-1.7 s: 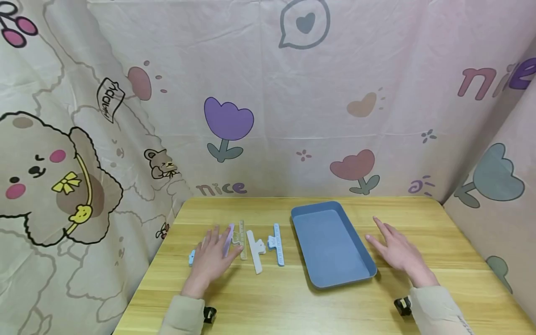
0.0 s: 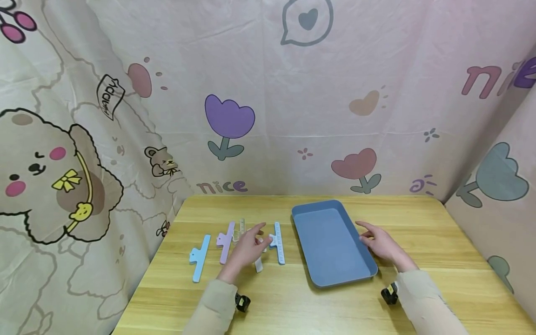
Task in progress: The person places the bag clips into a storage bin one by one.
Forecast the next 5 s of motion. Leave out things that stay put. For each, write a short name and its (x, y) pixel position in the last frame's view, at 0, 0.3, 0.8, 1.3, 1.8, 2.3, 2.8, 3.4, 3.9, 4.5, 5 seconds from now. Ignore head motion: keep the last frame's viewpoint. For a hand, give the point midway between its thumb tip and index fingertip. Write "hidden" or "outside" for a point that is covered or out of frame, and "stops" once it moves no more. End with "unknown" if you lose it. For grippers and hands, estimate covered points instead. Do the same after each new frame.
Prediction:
left hand: (263, 233) (266, 235) (270, 239) (271, 241) (272, 244) (272, 238) (272, 237) (273, 240) (274, 242) (274, 244) (270, 239)

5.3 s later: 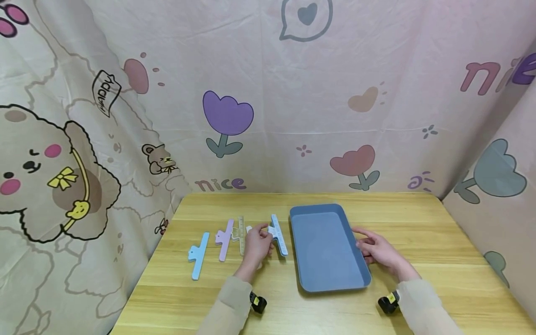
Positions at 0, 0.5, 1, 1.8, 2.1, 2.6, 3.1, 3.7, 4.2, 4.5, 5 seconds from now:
pale blue patterned bag clip: (277, 234) (290, 233) (308, 235) (327, 239) (330, 240) (337, 242) stops
left hand: (264, 232) (276, 231) (294, 232) (316, 235) (320, 236) (325, 241) (319, 236) (294, 234) (269, 233) (257, 234) (252, 238)

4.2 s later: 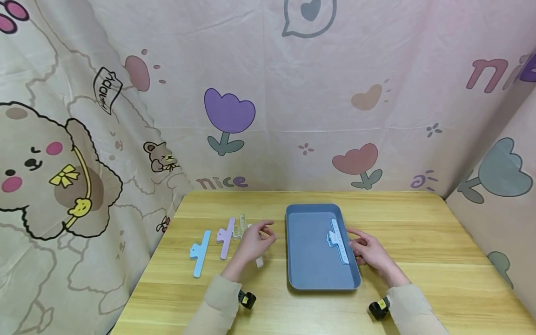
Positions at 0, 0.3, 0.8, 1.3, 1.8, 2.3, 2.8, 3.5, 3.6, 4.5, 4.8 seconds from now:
white bag clip: (256, 246) (256, 246) (256, 246) (258, 247) (261, 249) (265, 251) (268, 254) (266, 242) (266, 241) (270, 227) (283, 226)
left hand: (270, 231) (258, 232) (254, 236) (257, 240) (260, 241) (265, 244) (264, 247) (256, 239) (255, 238) (258, 226) (270, 227)

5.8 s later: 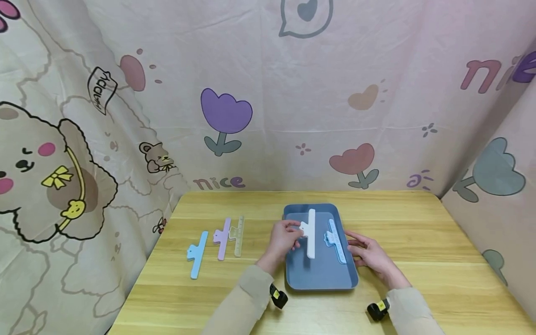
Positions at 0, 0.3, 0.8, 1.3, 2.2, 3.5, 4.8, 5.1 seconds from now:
left hand: (298, 230) (301, 232) (305, 237) (305, 232) (308, 231) (255, 236) (221, 234) (223, 233)

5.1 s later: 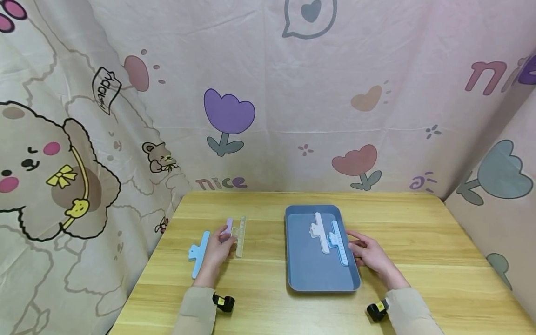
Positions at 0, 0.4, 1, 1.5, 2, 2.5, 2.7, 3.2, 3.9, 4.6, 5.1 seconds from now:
clear yellowish bag clip: (240, 236) (243, 237) (249, 238) (251, 240) (252, 241) (250, 240) (251, 240) (255, 240) (276, 237) (310, 246) (319, 255)
left hand: (224, 233) (229, 234) (235, 236) (238, 238) (239, 239) (237, 238) (238, 237) (242, 235) (262, 233) (296, 242) (307, 253)

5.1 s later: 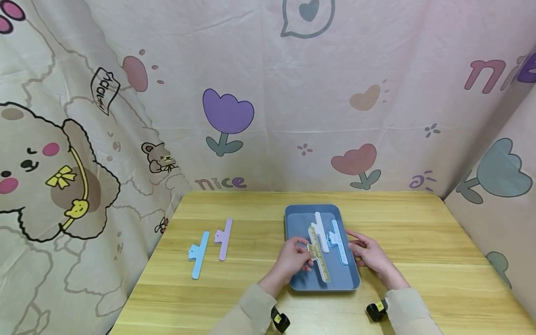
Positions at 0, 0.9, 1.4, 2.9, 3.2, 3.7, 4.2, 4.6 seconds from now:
clear yellowish bag clip: (318, 254) (325, 265) (332, 268) stops
left hand: (306, 252) (315, 264) (316, 262) (235, 234) (218, 232) (208, 234) (204, 234) (208, 237)

